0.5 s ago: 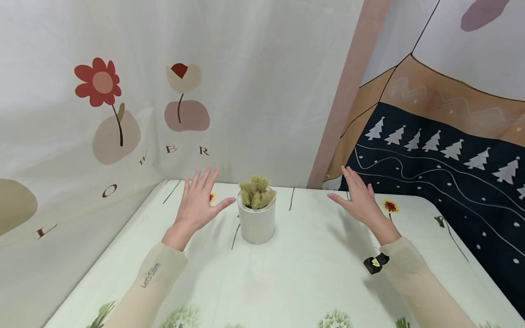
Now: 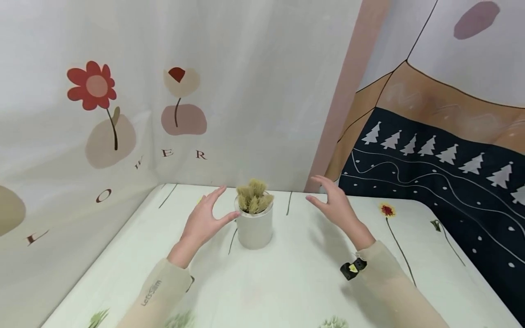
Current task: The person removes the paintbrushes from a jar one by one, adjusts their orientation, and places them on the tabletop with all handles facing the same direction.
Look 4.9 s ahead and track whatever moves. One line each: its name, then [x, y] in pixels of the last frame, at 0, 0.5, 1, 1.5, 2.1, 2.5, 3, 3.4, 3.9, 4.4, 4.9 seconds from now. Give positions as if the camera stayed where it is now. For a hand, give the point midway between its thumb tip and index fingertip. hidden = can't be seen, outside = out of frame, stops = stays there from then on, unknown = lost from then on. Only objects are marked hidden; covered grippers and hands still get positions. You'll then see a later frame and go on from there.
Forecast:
orange-handled paintbrush: hidden hidden [264, 201] [262, 198] [294, 171] [306, 191] [296, 206] [300, 211] [297, 214] [297, 221] [297, 221]
left hand: [225, 200] [232, 207] stops
right hand: [303, 187] [278, 193] [261, 199] [263, 190] [303, 145] [304, 164] [299, 185] [299, 195] [295, 195] [295, 188] [276, 181]

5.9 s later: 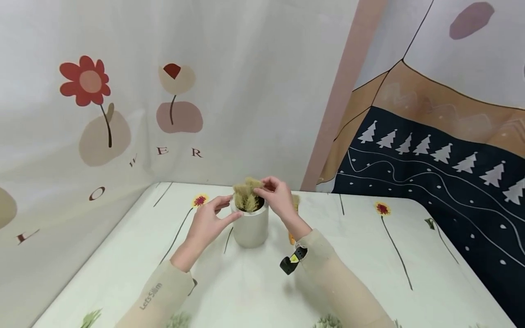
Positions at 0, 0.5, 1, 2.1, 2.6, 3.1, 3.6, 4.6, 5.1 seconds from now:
narrow orange-handled paintbrush: hidden hidden hidden hidden hidden [262, 199] [258, 191] [284, 164] [307, 190]
right hand: [249, 187] [249, 190] [252, 187] [253, 169] [252, 185] [255, 197] [250, 186] [288, 142] [308, 166]

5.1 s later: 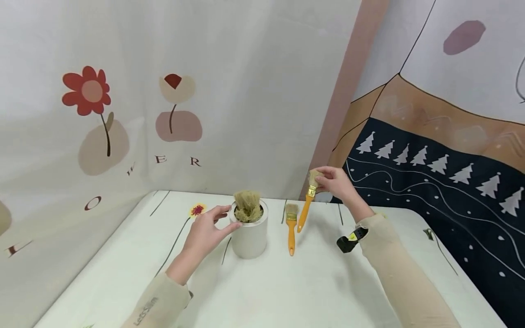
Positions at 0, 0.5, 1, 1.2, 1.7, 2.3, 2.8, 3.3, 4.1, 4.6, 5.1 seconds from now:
narrow orange-handled paintbrush: [308, 200] [310, 217] [307, 225] stops
narrow orange-handled paintbrush: hidden hidden hidden hidden hidden hidden hidden [258, 215] [268, 192] [304, 181] [320, 195]
right hand: [308, 175] [306, 192] [301, 203] [300, 205] [306, 201] [281, 193] [246, 210] [252, 213] [273, 175] [309, 160] [323, 172]

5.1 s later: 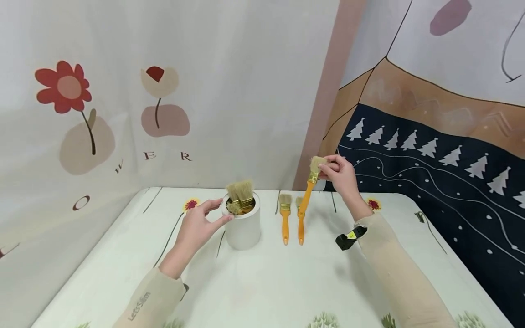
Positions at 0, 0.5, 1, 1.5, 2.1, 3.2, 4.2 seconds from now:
narrow orange-handled paintbrush: [310, 185] [308, 183] [309, 195] [310, 215] [308, 221] stops
right hand: [314, 162] [317, 175] [315, 191] [313, 198] [314, 196] [299, 198] [263, 198]

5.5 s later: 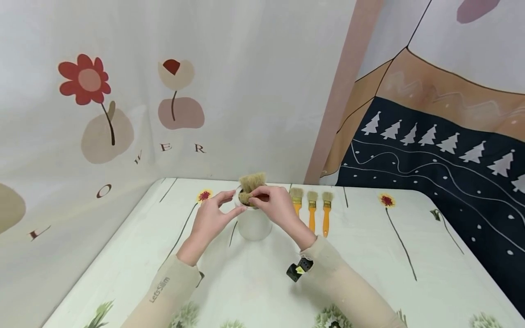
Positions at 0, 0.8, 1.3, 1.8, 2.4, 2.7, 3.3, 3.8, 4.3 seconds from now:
narrow orange-handled paintbrush: [246, 198] [250, 185] [266, 172] [297, 169] [339, 196] [344, 213] [341, 217] [336, 210] [336, 210]
right hand: [242, 200] [251, 179] [275, 155] [310, 146] [342, 173] [344, 193] [344, 197] [334, 187] [308, 178]

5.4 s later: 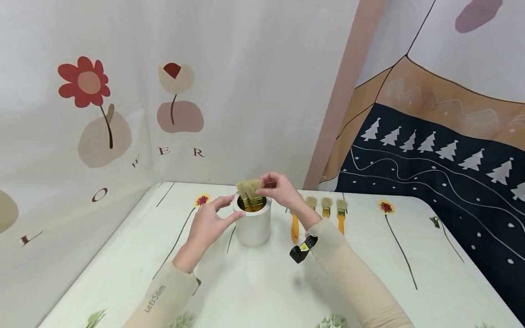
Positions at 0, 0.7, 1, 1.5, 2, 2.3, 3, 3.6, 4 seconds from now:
wide orange-handled paintbrush: [255, 195] [260, 181] [266, 172] [284, 166] [317, 169] [334, 177] [355, 203] [356, 219] [354, 222]
right hand: [250, 188] [259, 168] [267, 151] [288, 140] [320, 144] [336, 152] [359, 181] [357, 200] [353, 203]

